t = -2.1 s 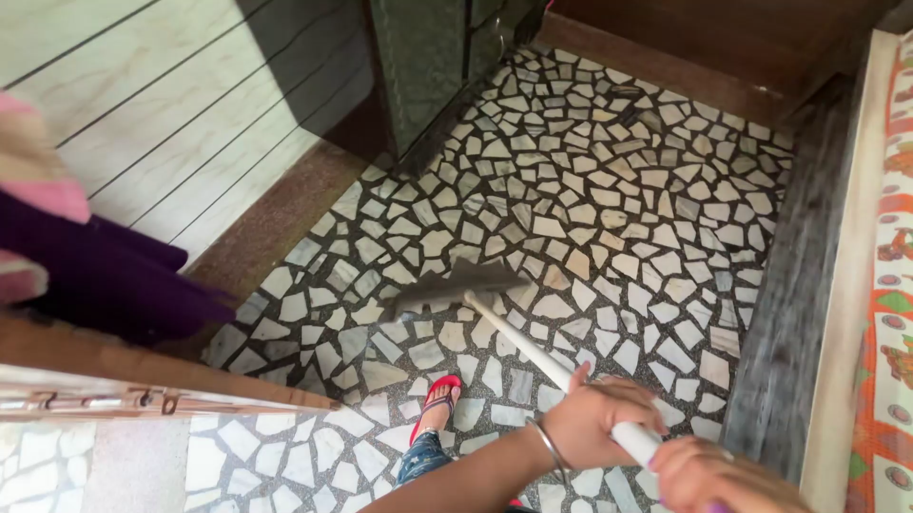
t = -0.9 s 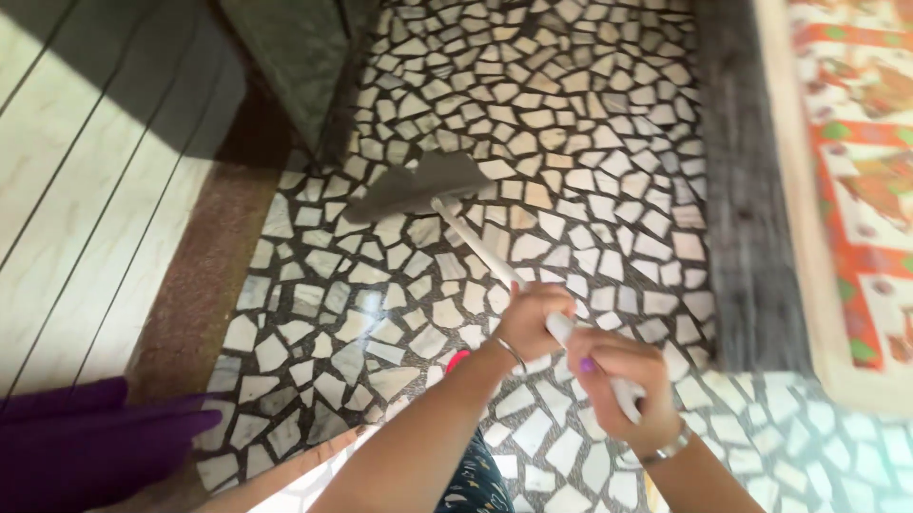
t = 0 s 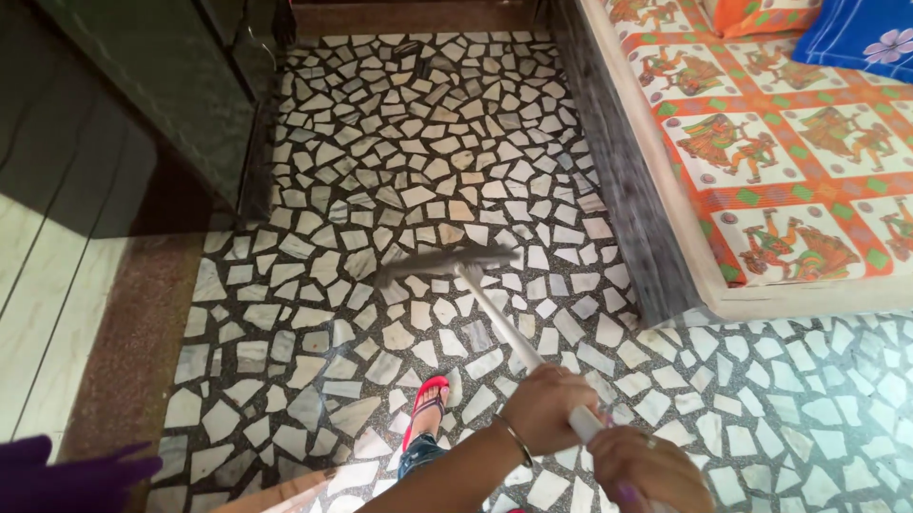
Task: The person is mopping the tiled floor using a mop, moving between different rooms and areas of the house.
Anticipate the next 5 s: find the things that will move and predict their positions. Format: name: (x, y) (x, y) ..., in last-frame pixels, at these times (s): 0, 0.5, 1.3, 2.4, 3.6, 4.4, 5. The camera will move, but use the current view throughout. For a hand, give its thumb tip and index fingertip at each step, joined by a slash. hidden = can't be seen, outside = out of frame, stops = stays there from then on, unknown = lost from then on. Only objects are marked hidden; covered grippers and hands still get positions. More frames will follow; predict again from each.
white-handled mop with grey cloth: (506, 331) (404, 157) (406, 267) (468, 274) (454, 392) (443, 367) (491, 272)
left hand: (605, 420)/(584, 418) (442, 231)/(441, 197) (463, 340)/(470, 315) (510, 360)/(504, 359) (520, 499)/(507, 492) (480, 473)/(469, 464) (520, 342)/(522, 338)
right hand: (613, 475)/(612, 491) (430, 212)/(427, 215) (451, 354)/(450, 359) (479, 380)/(484, 396) outside outside (482, 348)/(483, 354)

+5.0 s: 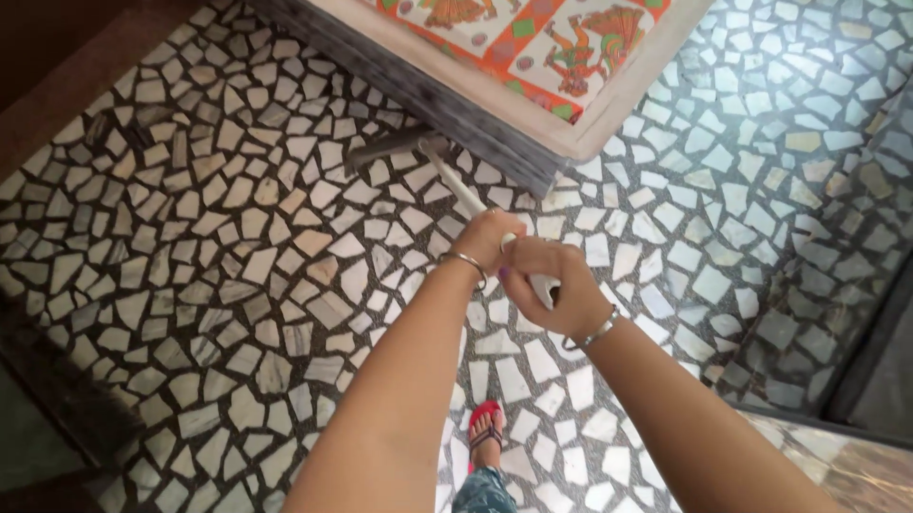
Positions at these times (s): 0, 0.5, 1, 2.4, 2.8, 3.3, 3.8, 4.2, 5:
white-handled mop with grey cloth: (462, 192) (514, 357) outside (791, 292) outside outside (855, 436) (834, 366) outside
left hand: (520, 247)/(520, 242) (593, 436)/(583, 432) outside (757, 389)/(758, 386) outside outside outside (787, 474)/(788, 472) outside
right hand: (509, 279)/(512, 285) outside outside (832, 422)/(840, 449) outside outside outside outside outside

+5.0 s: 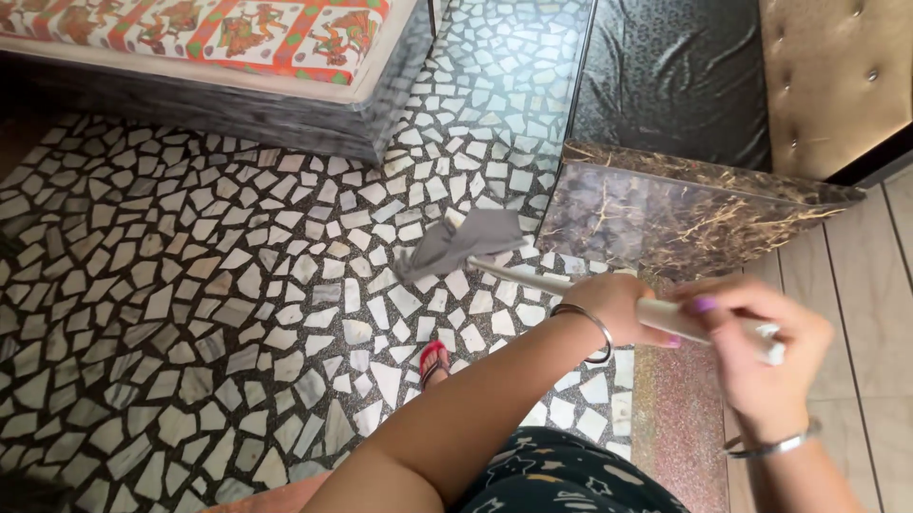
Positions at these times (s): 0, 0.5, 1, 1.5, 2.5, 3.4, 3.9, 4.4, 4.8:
white-handled mop with grey cloth: (539, 282) (572, 244) (446, 184) (305, 253) (589, 336) (378, 251) (347, 347) outside (554, 469)
left hand: (672, 346)/(645, 321) (702, 299)/(688, 297) (529, 208)/(526, 204) (372, 283)/(370, 280) (757, 377)/(729, 363) (459, 286)/(459, 285) (444, 367)/(443, 363) outside (666, 512)/(644, 509)
right hand: (690, 320)/(683, 325) (811, 268)/(833, 297) (596, 127)/(592, 169) (396, 263)/(401, 272) outside/(886, 394) (503, 271)/(493, 291) (495, 367)/(489, 396) outside outside

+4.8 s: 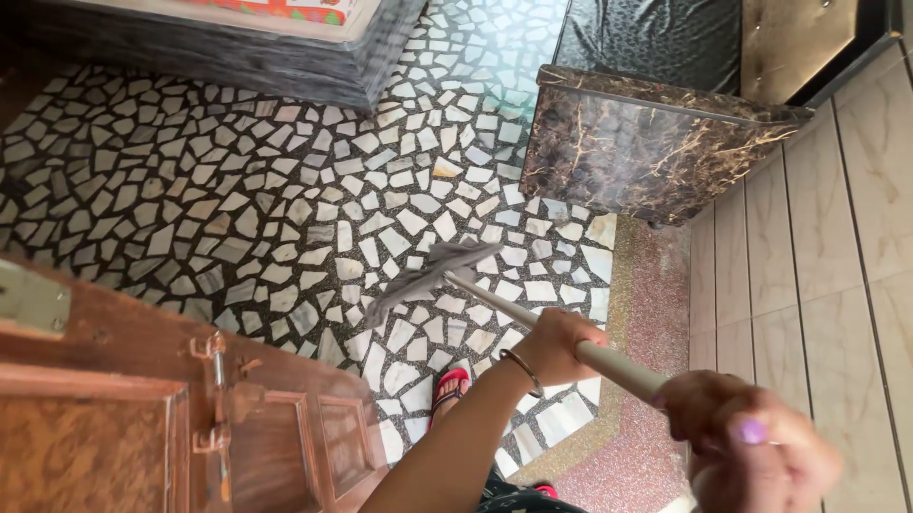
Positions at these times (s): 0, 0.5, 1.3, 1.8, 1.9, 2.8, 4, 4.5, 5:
white-handled mop with grey cloth: (509, 309) (411, 162) (455, 206) (573, 407) (590, 434) (589, 216) outside outside (637, 260)
left hand: (609, 365)/(591, 362) (456, 239)/(453, 239) (511, 290)/(500, 276) (625, 492)/(621, 470) outside/(633, 493) (612, 306)/(599, 296) outside outside (633, 336)/(643, 323)
right hand: (765, 425)/(737, 442) (432, 245)/(451, 251) (490, 304)/(510, 330) outside outside (616, 320)/(608, 344) outside outside (627, 364)/(626, 375)

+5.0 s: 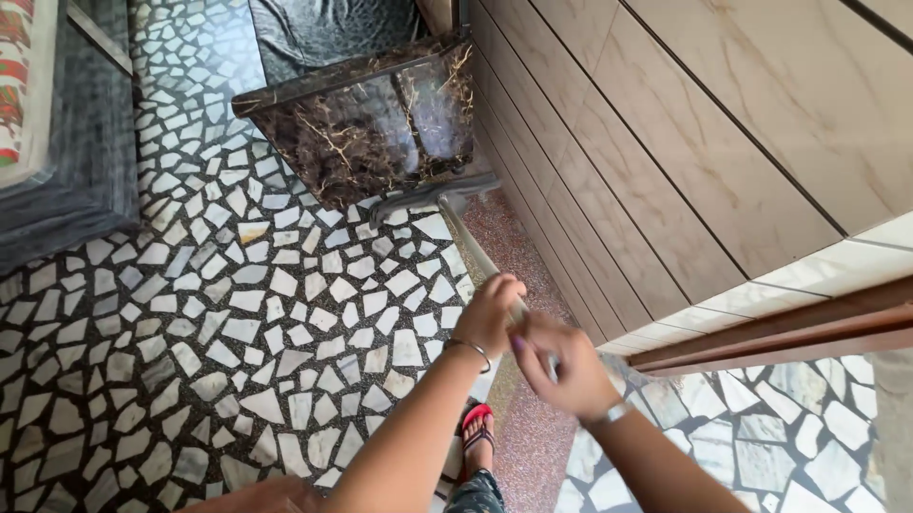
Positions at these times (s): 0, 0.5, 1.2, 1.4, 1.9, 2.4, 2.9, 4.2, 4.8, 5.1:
white-handled mop with grey cloth: (475, 251) (527, 306) outside (645, 442) (498, 247) (503, 266) (762, 497) (471, 324) (426, 368) outside
left hand: (521, 310)/(522, 293) (587, 366)/(586, 360) outside outside (559, 308)/(547, 316) (546, 315)/(544, 324) (893, 491)/(841, 472) (569, 323)/(558, 325) (518, 394)/(517, 387) outside
right hand: (518, 346)/(525, 355) (606, 427)/(614, 434) outside outside (553, 357)/(555, 354) (565, 375)/(570, 367) outside (598, 354)/(582, 333) (565, 441)/(534, 419) outside

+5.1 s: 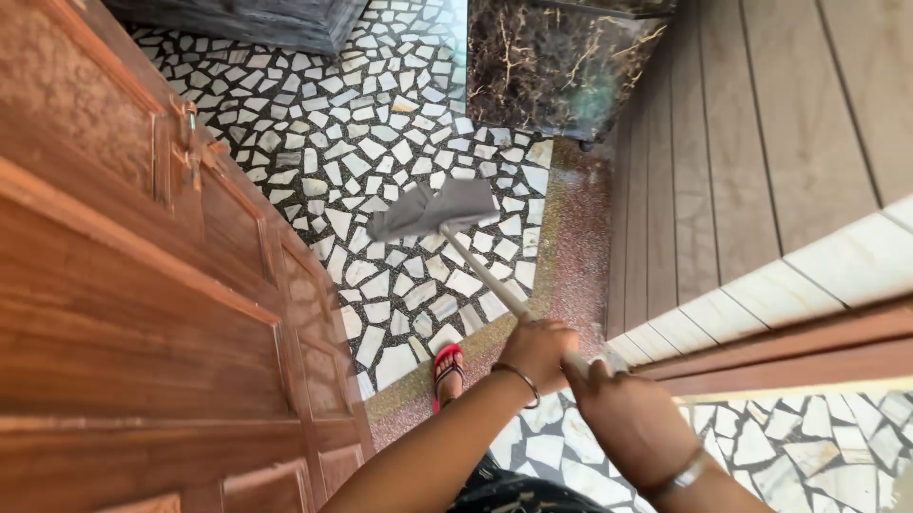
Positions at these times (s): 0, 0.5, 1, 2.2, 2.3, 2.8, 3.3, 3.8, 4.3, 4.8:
white-handled mop with grey cloth: (492, 282) (523, 331) (449, 200) (477, 282) (468, 278) (551, 350) (539, 312) (427, 184) (411, 236) (522, 408)
left hand: (575, 360)/(566, 356) (643, 397)/(629, 398) (499, 272)/(502, 263) (618, 329)/(580, 326) (659, 336)/(633, 323) (671, 498)/(681, 487) (626, 424)/(624, 411) (479, 257)/(480, 254) (478, 310)/(478, 313) (707, 478)/(679, 457)
right hand: (599, 397)/(573, 355) (675, 444)/(655, 402) (517, 289)/(499, 261) (662, 342)/(642, 310) (706, 352)/(671, 326) outside (641, 450)/(650, 414) (468, 263)/(462, 243) (479, 345)/(465, 305) outside/(699, 455)

